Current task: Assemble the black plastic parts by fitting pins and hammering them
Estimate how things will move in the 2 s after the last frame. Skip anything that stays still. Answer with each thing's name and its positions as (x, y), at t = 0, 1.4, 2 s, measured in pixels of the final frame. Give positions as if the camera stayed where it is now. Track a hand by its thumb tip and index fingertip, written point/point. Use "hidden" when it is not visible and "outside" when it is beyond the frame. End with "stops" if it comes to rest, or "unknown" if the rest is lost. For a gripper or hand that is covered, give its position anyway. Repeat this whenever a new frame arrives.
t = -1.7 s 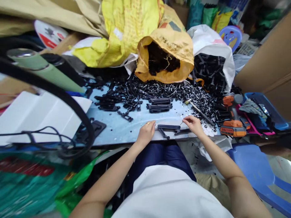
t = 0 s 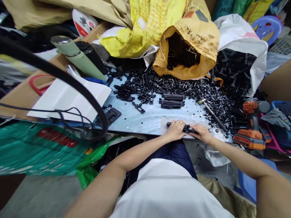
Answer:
black plastic hinged bar assembly: (186, 128) (191, 174) (171, 109)
left hand: (186, 134)/(184, 126) (172, 176)/(190, 159) (176, 113)/(176, 104)
right hand: (190, 133)/(187, 125) (176, 155)/(171, 146) (170, 67)/(175, 66)

